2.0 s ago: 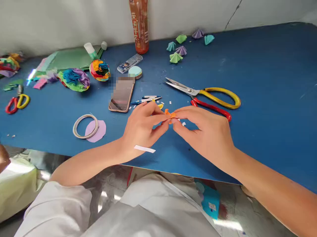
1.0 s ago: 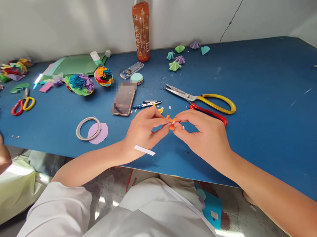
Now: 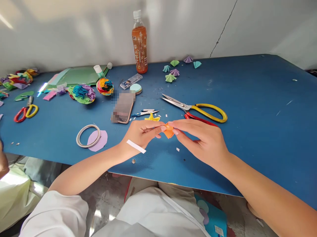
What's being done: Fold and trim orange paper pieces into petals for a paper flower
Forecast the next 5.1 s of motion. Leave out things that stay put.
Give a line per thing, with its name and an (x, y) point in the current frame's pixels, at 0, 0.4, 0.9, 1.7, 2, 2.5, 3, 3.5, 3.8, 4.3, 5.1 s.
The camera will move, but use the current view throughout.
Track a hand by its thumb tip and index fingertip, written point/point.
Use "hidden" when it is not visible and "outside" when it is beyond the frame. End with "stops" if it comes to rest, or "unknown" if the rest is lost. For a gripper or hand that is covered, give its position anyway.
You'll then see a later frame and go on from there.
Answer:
orange folded paper flower: (169, 132) (168, 131) (168, 130) (171, 133) (170, 133) (170, 134) (169, 135) (170, 140) stops
left hand: (169, 128)/(170, 127) (168, 128)/(170, 128) (165, 129)/(170, 130) (166, 133)/(176, 130) (167, 134)/(175, 131) (171, 136)/(175, 133) (174, 140)/(173, 135) (175, 144)/(171, 140) (176, 142)/(172, 141) (174, 135)/(169, 137) (171, 137)/(172, 137)
right hand: (176, 129)/(167, 127) (173, 130)/(164, 126) (171, 126)/(168, 129) (172, 130)/(171, 133) (173, 131)/(172, 135) (174, 133)/(172, 138) (174, 134)/(172, 140) (174, 136)/(171, 143) (174, 133)/(171, 140) stops

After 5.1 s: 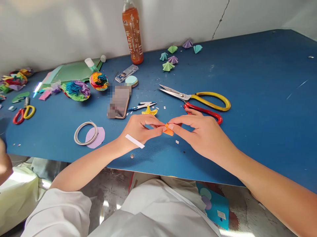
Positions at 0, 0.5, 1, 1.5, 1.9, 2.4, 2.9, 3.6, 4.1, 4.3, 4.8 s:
orange folded paper flower: (168, 130) (168, 133) (170, 132) (171, 126) (172, 121) (174, 123) (168, 125) (167, 128) (169, 131) (170, 136) (169, 135)
left hand: (168, 130)/(169, 129) (168, 132)/(167, 132) (166, 132)/(169, 132) (167, 127)/(166, 123) (169, 137)/(165, 120) (161, 129)/(166, 120) (158, 127)/(162, 119) (161, 126)/(163, 113) (163, 128)/(165, 112) (165, 132)/(170, 118) (167, 134)/(171, 120)
right hand: (171, 124)/(168, 130) (169, 124)/(163, 130) (171, 122)/(166, 123) (177, 131)/(167, 118) (175, 126)/(169, 114) (177, 127)/(172, 113) (176, 131)/(172, 112) (174, 121)/(173, 113) (173, 122)/(171, 107) (171, 125)/(170, 108) (170, 124)/(170, 112)

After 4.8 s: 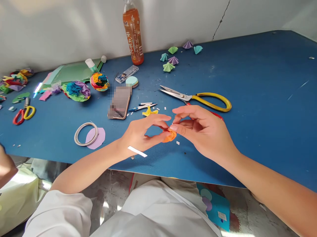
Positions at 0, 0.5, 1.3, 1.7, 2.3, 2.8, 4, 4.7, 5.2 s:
orange folded paper flower: (170, 136) (167, 137) (169, 135) (166, 135) (168, 135) (164, 126) (164, 133) (165, 141) (166, 142)
large scissors with yellow and red handles: (193, 100) (193, 100) (193, 100) (193, 100) (193, 100) (192, 100) (203, 122) (199, 125) (195, 127)
left hand: (169, 136)/(172, 121) (167, 132)/(171, 124) (170, 132)/(168, 125) (168, 131)/(169, 131) (169, 131)/(168, 129) (166, 122)/(163, 120) (162, 127)/(161, 126) (161, 132)/(164, 130) (164, 135)/(166, 131)
right hand: (171, 126)/(171, 113) (170, 130)/(170, 118) (172, 128)/(180, 130) (172, 130)/(176, 129) (172, 127)/(174, 125) (193, 110)/(202, 105) (189, 128)/(199, 111) (193, 124)/(201, 114) (194, 121)/(208, 122)

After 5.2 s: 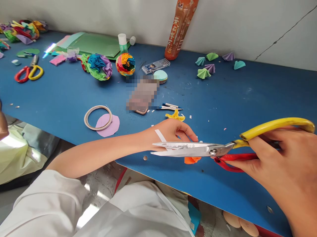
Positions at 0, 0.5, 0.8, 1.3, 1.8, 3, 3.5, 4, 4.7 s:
orange folded paper flower: (192, 157) (193, 157) (193, 158) (192, 158) (190, 158) (191, 143) (211, 166) (201, 162) (207, 162)
large scissors with yellow and red handles: (227, 149) (227, 151) (226, 150) (227, 151) (227, 151) hidden (260, 129) (248, 134) (243, 134)
small piece of double-sided tape: hidden hidden hidden hidden hidden hidden (197, 117) (197, 119) (198, 123)
left hand: (194, 148)/(195, 144) (196, 151)/(196, 144) (195, 150)/(195, 144) (195, 151)/(195, 144) (195, 148)/(194, 143) (191, 139)/(192, 137) (209, 163)/(206, 164) (212, 159)/(201, 161) (208, 157)/(211, 159)
right hand: (227, 143)/(247, 151) (232, 141)/(257, 153) (235, 137)/(256, 153) (235, 138)/(260, 155) (237, 140)/(262, 158) unknown

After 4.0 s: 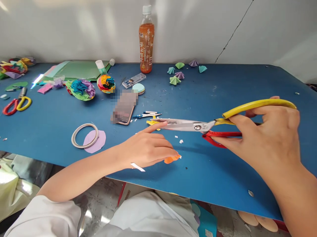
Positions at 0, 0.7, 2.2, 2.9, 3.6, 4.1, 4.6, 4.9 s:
orange folded paper flower: (171, 158) (174, 158) (179, 169) (173, 141) (180, 154) (183, 167) (181, 164) (179, 162)
large scissors with yellow and red handles: (210, 127) (206, 127) (207, 119) (206, 120) (204, 118) stops
small piece of double-sided tape: (170, 121) (163, 126) hidden hidden hidden hidden (199, 138) (191, 145)
left hand: (176, 154)/(173, 157) (175, 153)/(178, 154) (180, 162)/(183, 165) (174, 137)/(172, 132) (179, 158)/(180, 157) (184, 175)/(182, 172) (182, 160)/(180, 155) (180, 158)/(181, 153)
right hand: (210, 128)/(225, 116) (213, 127)/(218, 118) (209, 122)/(216, 115) (207, 126)/(201, 126) (177, 131)/(172, 131) (175, 145)/(176, 148) (202, 135)/(199, 139) (196, 141)/(194, 147)

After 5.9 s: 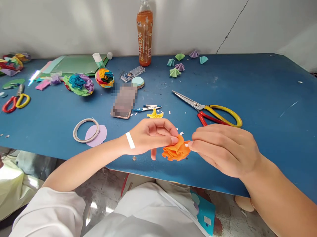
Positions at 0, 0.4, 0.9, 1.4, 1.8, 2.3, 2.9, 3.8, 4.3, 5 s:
orange folded paper flower: (177, 149) (177, 151) (175, 152) (171, 145) (172, 135) (178, 138) (175, 139) (173, 140) (175, 139) (173, 134)
small piece of double-sided tape: (187, 144) (187, 143) (184, 138) (181, 132) (179, 128) (179, 131) hidden hidden hidden (176, 129)
left hand: (185, 143)/(176, 139) (185, 143)/(176, 140) (183, 143)/(175, 140) (181, 134)/(173, 134) (175, 128)/(170, 126) (175, 136)/(176, 138) (175, 138)/(176, 135) (177, 136)/(173, 138) (176, 137)/(174, 137) (174, 133)/(172, 130)
right hand: (193, 142)/(187, 152) (192, 142)/(187, 151) (191, 141)/(187, 151) (191, 142)/(182, 146) (186, 132)/(182, 131) (183, 131)/(182, 136) (180, 136)/(178, 140) (179, 134)/(179, 138) stops

